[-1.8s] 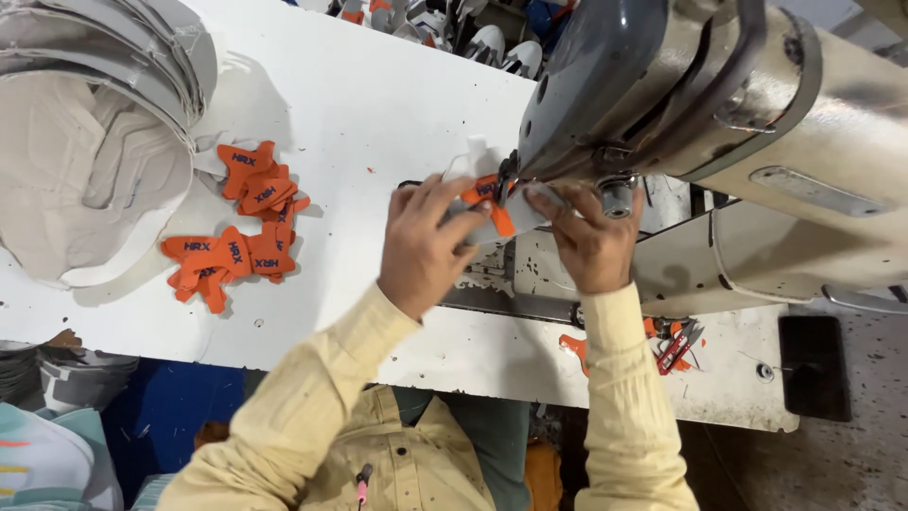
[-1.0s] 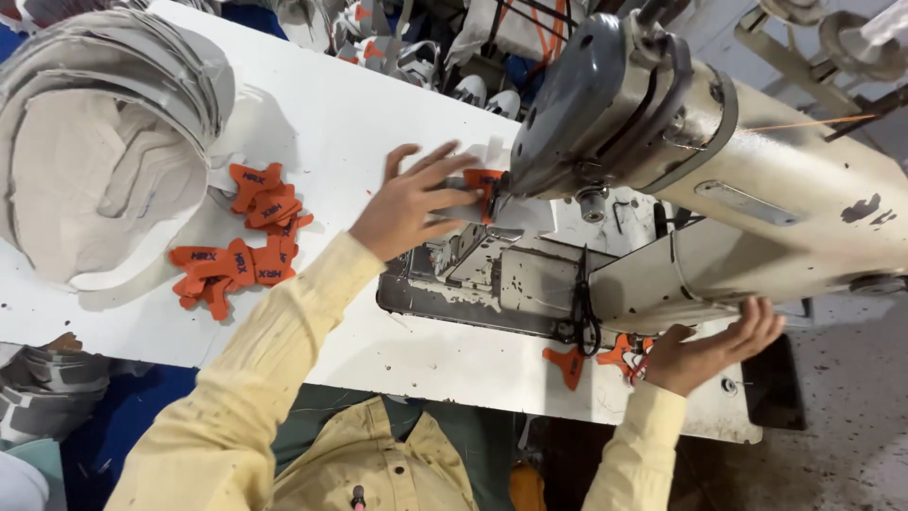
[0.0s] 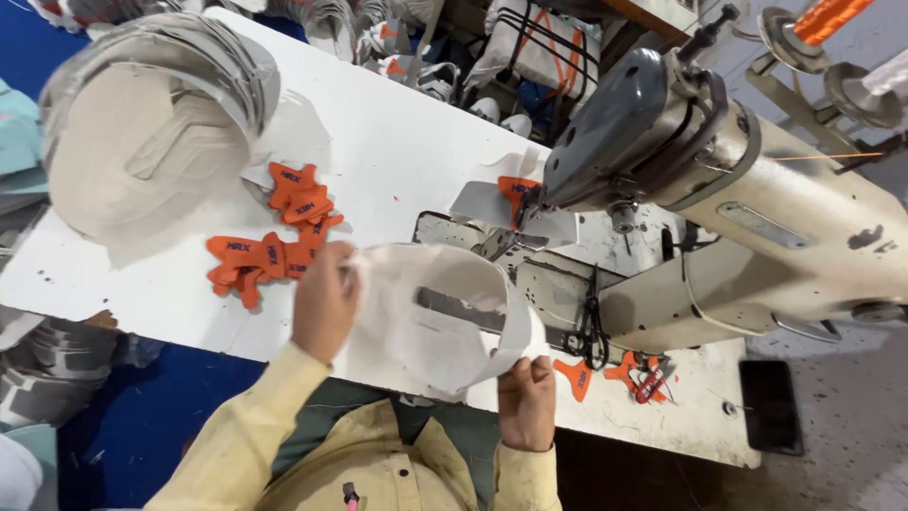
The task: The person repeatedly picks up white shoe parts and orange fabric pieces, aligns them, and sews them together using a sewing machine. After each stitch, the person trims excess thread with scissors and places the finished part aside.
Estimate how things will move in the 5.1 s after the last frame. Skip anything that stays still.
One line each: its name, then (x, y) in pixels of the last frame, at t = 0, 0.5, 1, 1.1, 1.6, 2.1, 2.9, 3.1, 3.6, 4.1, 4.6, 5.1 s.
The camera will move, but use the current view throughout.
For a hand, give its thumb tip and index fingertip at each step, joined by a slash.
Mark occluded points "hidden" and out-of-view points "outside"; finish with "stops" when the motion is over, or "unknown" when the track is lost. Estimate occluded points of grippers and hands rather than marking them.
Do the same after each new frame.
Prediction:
white and grey shoe upper: (433, 312) (454, 287) (449, 271) (451, 267) (450, 260) (447, 259) (446, 264) (443, 265) (449, 269) (453, 267) (454, 253) (452, 252)
orange HRX fabric patch: (270, 255) (270, 255) (270, 255) (270, 255) (270, 255) (270, 255) (270, 255) (270, 255) (273, 228) (397, 293) (467, 295) (467, 295)
left hand: (356, 264)/(342, 245) (479, 323)/(463, 282) (474, 326)/(457, 264) (469, 326)/(459, 285) (460, 308)/(446, 307) (462, 306)/(446, 308) (459, 302)/(442, 285) (458, 303)/(441, 292) (290, 238)/(267, 210) (389, 287)/(397, 266) (460, 291)/(460, 277) (460, 292)/(460, 277)
right hand: (514, 357)/(509, 342) (512, 346)/(502, 327) (496, 321)/(497, 314) (495, 318)/(498, 307) (492, 313)/(492, 294) (492, 311)/(489, 292) (491, 313)/(482, 297) (483, 316)/(480, 301) (485, 307)/(488, 297) (489, 303)/(490, 292) (489, 301)/(492, 285) (487, 302)/(490, 285)

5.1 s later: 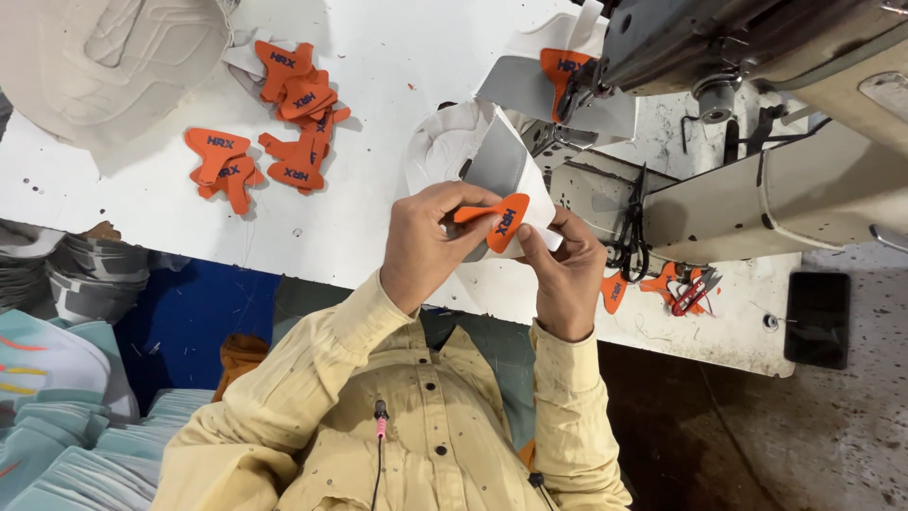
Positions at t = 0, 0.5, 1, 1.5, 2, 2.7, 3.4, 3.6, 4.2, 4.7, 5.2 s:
white and grey shoe upper with orange patch: (555, 82) (555, 82) (555, 82) (555, 82) (555, 82) (555, 82) (567, 42) (570, 31) outside outside (490, 56)
white and grey shoe upper: (482, 168) (475, 182) (492, 270) (540, 254) (558, 158) (562, 139) (574, 132) (562, 131) (530, 119) (518, 130) (534, 165)
orange HRX fabric patch: (501, 221) (488, 229) (490, 313) (540, 256) (564, 145) (569, 123) (570, 77) (570, 72) (560, 63) (545, 70) (542, 131)
left hand: (492, 217)/(492, 199) (481, 231)/(446, 189) (483, 313)/(484, 273) (530, 272)/(522, 223) (544, 163)/(537, 105) (542, 133)/(545, 70) (544, 81)/(605, 41) (550, 81)/(615, 51) (526, 82)/(549, 44) (519, 95)/(514, 47) (533, 153)/(516, 105)
right hand: (524, 228)/(527, 208) (506, 238)/(521, 216) (532, 306)/(556, 265) (585, 305)/(548, 246) (618, 205)/(570, 139) (609, 187)/(588, 146) (571, 169)/(574, 112) (567, 170)/(572, 114) (592, 147)/(581, 111) (603, 136)/(587, 101) (604, 112)/(595, 105)

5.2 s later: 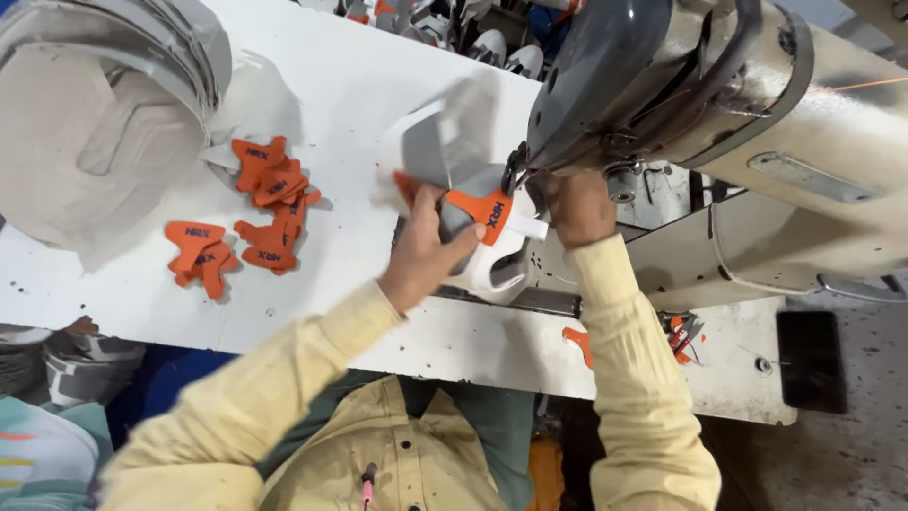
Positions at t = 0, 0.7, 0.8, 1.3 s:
white and grey shoe upper with orange patch: (433, 149) (398, 152) (389, 159) (404, 172)
white and grey shoe upper: (490, 234) (480, 211) (476, 222) (480, 233)
orange HRX fabric patch: (487, 212) (479, 175) (474, 184) (484, 192)
left hand: (482, 230)/(466, 184) (479, 199)/(453, 181) (475, 202)/(449, 178) (449, 242)/(430, 220)
right hand: (553, 180)/(546, 174) (549, 163)/(544, 155) (582, 190)/(575, 178) (580, 306)/(605, 292)

